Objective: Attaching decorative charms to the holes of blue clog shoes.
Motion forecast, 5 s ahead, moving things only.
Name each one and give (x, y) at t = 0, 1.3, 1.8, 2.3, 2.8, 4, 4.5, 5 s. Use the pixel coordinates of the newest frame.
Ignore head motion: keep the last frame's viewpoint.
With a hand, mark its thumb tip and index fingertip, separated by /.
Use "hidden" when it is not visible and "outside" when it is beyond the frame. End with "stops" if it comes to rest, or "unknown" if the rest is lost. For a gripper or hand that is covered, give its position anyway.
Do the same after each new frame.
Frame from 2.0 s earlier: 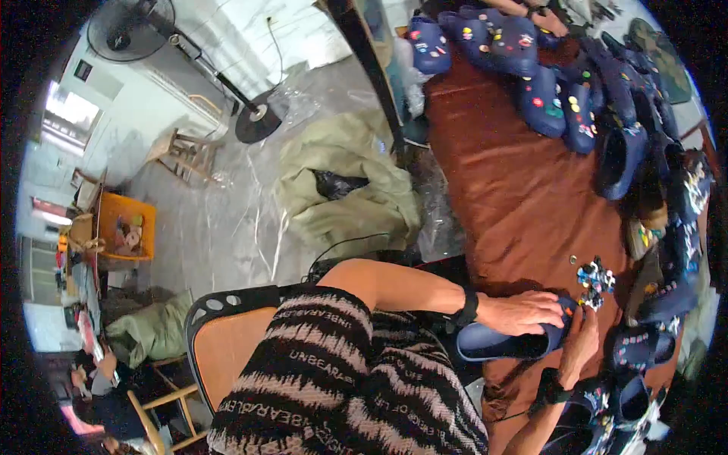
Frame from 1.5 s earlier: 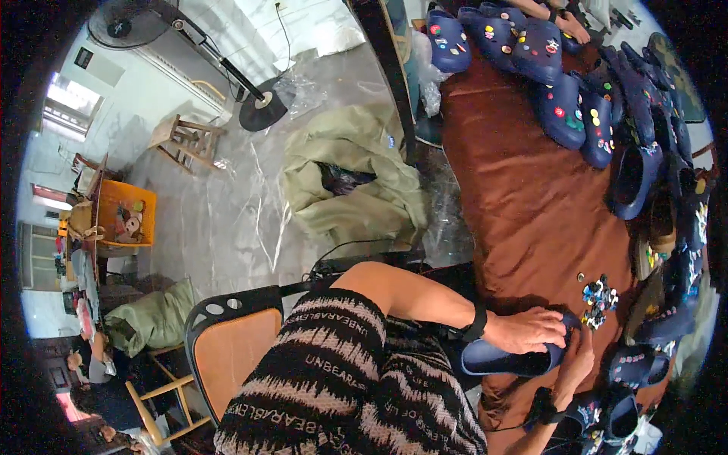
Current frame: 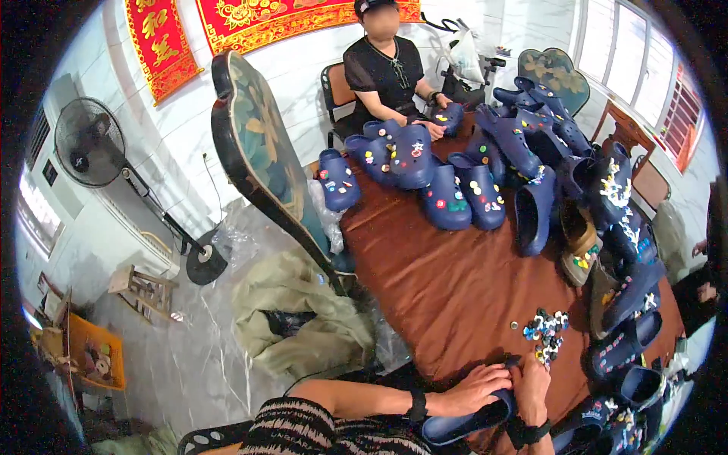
navy blue clog: (469, 414) (472, 415) (488, 403) (491, 397) (487, 391) (462, 406) hidden hidden
left hand: (491, 402)/(509, 385) (490, 403)/(511, 385) (490, 402)/(511, 385) (485, 395)/(507, 384) (482, 387)/(497, 376) (312, 295)/(315, 297) (329, 279)/(329, 278) (333, 288)/(330, 289)
right hand: (515, 368)/(523, 366) (518, 367)/(521, 366) (559, 359)/(562, 358) (554, 358)/(557, 355) (547, 369)/(550, 369) (406, 284)/(404, 264) (403, 278)/(413, 256) (409, 281)/(420, 258)

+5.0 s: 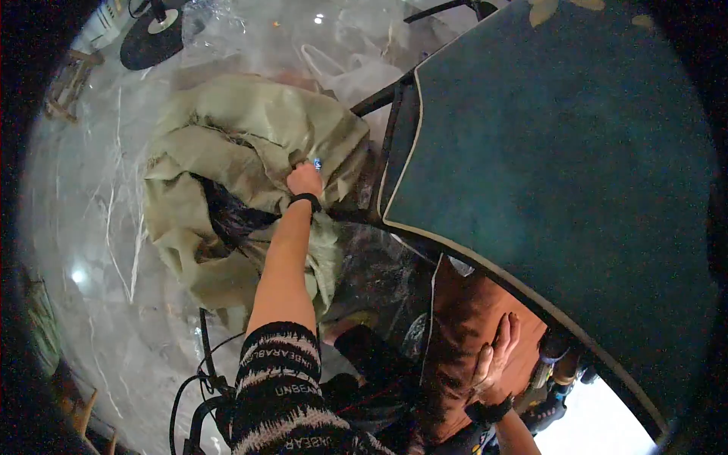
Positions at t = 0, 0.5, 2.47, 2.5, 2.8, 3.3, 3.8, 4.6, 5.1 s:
navy blue clog: hidden hidden outside outside (460, 453) (449, 447) (443, 433) (445, 442) (454, 454)
blue and white lettered charm: (317, 165) (317, 174) (489, 426) stops
left hand: (313, 175)/(308, 172) (300, 175)/(299, 169) (460, 442)/(479, 430) (461, 441)/(480, 429) (458, 432)/(476, 427) (446, 429)/(471, 407) (438, 417)/(455, 399) (445, 424)/(466, 401) (452, 430)/(479, 418)
right hand: (487, 347)/(505, 317) (480, 338)/(499, 309) (474, 432)/(473, 427) (473, 433)/(473, 427) (483, 429)/(486, 422) (457, 425)/(459, 417) (453, 409)/(454, 400) (455, 414)/(457, 407) (471, 421)/(471, 419)

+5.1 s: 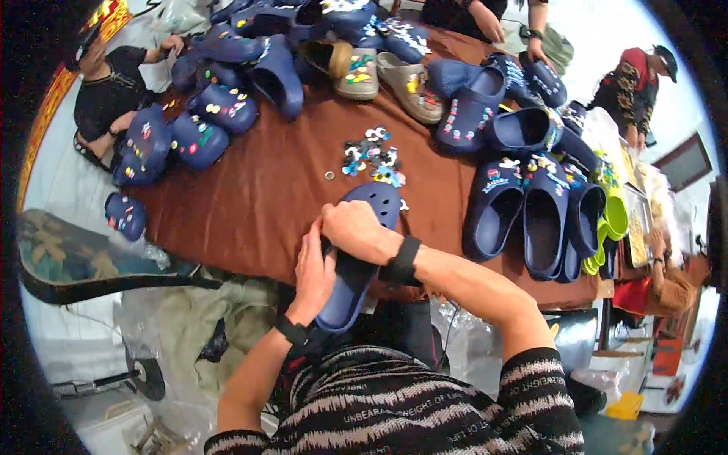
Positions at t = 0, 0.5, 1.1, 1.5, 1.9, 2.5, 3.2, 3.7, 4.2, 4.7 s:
navy blue clog: (357, 259) (337, 252) (330, 251) (337, 255) (336, 254) (345, 253) stops
blue and white lettered charm: (388, 175) (388, 175) (388, 175) hidden hidden hidden (371, 191) (354, 208) stops
left hand: (331, 251)/(317, 217) (311, 254)/(308, 227) (312, 248)/(313, 216) (322, 255)/(320, 222) (322, 259)/(319, 224) (329, 260)/(329, 224) (341, 254)/(341, 230) stops
right hand: (328, 224)/(334, 220) (388, 162)/(393, 164) (410, 178)/(409, 176) (376, 181)/(375, 172) (406, 219)/(397, 217) (366, 176)/(375, 174) (379, 199)/(380, 192) (380, 217)/(369, 208) (375, 216)/(366, 209) (384, 225)/(362, 216)

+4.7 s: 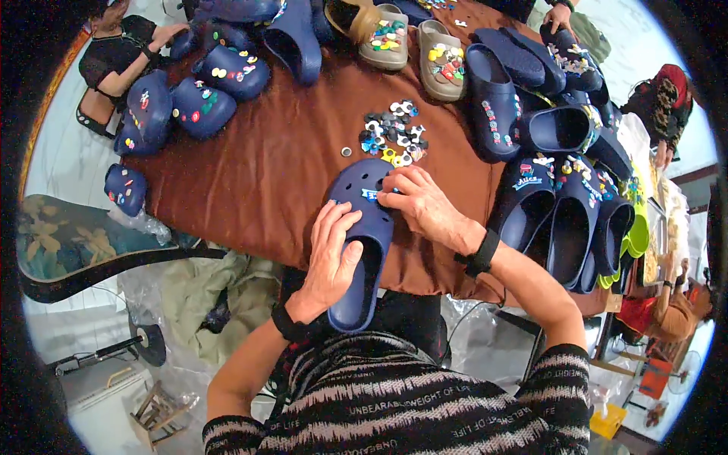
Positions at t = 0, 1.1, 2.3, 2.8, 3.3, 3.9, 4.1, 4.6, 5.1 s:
round white and pink charm: hidden hidden hidden (408, 146) (384, 180) stops
left hand: (358, 242)/(358, 215) (385, 227)/(373, 195) (383, 226)/(373, 199) (385, 225)/(376, 198) (385, 225)/(375, 198) (379, 223)/(372, 197) (373, 229)/(368, 201) (368, 234)/(365, 209) (369, 234)/(365, 210)
right hand: (403, 212)/(380, 200) (416, 153)/(417, 145) (404, 162)/(403, 153) (413, 141)/(411, 153) (381, 175)/(389, 178) (383, 177)/(398, 175) (432, 144)/(437, 150) (402, 164)/(405, 155) (379, 158)/(378, 148)

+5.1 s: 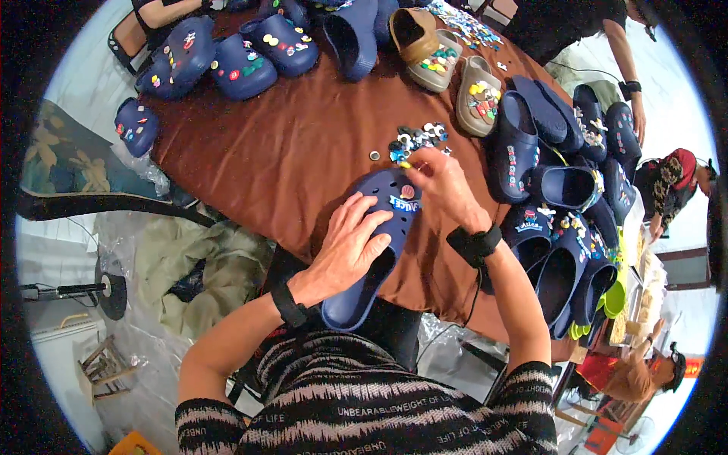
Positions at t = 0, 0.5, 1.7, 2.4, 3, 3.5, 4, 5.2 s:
round yellow charm: (405, 165) hidden (394, 187) (399, 185) (395, 185) (400, 180) (411, 170) (394, 185)
right hand: (409, 171)/(410, 161) (388, 199)/(390, 194) (395, 184)/(390, 174) (399, 187)/(407, 179) (404, 185)/(406, 172) (401, 184)/(396, 175) (417, 169)/(412, 179) (396, 185)/(398, 177)

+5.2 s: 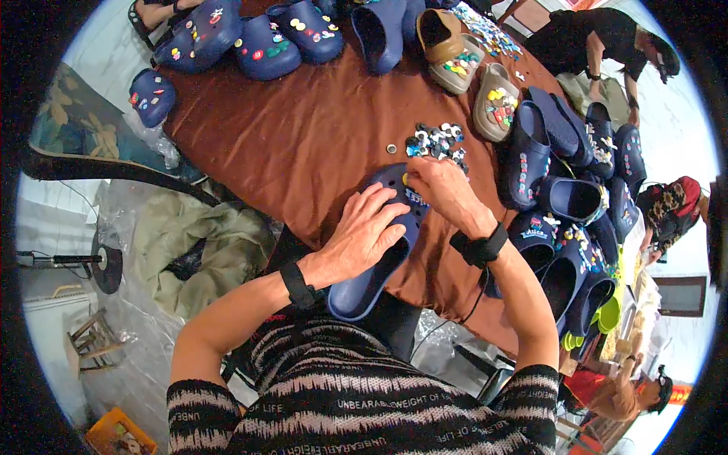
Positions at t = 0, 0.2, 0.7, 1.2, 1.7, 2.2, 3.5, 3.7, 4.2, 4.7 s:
round yellow charm: (407, 179) (408, 180) (403, 180) (411, 173) (412, 169) (415, 171) (409, 151) (414, 164) (411, 177) (407, 184)
right hand: (410, 179)/(412, 171) (414, 186)/(412, 177) (408, 193)/(409, 178) (415, 176)/(413, 173) (416, 175)/(419, 169) (421, 185)/(419, 178) (409, 156)/(411, 150) (417, 169)/(418, 160) (417, 181)/(416, 175) (416, 188)/(413, 185)

